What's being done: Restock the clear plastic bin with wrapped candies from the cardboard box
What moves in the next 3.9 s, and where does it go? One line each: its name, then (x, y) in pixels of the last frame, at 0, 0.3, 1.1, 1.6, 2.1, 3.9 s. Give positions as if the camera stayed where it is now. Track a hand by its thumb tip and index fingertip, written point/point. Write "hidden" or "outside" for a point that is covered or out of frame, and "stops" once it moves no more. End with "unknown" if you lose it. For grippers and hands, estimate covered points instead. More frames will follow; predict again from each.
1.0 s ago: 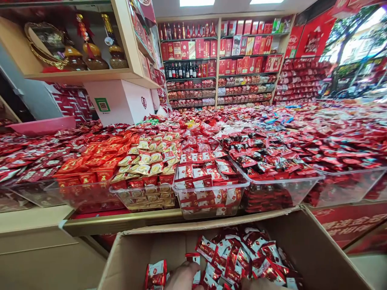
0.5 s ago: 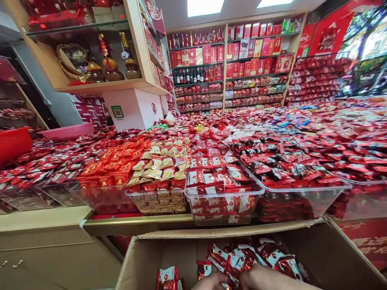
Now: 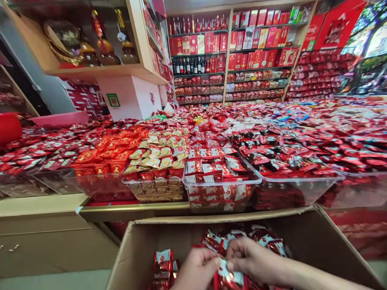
red and white wrapped candy: (230, 277) (224, 260) (208, 245) (208, 246) (207, 247) hidden
left hand: (224, 261)/(226, 266) (219, 244)/(222, 248) (217, 263)/(218, 250) (218, 267)/(219, 258) (216, 265)/(217, 255) (221, 253)/(222, 250)
right hand: (227, 268)/(233, 268) (228, 247)/(232, 252) (264, 256)/(264, 264) (279, 281)/(273, 279) (263, 277)/(256, 276) (241, 163)/(237, 162)

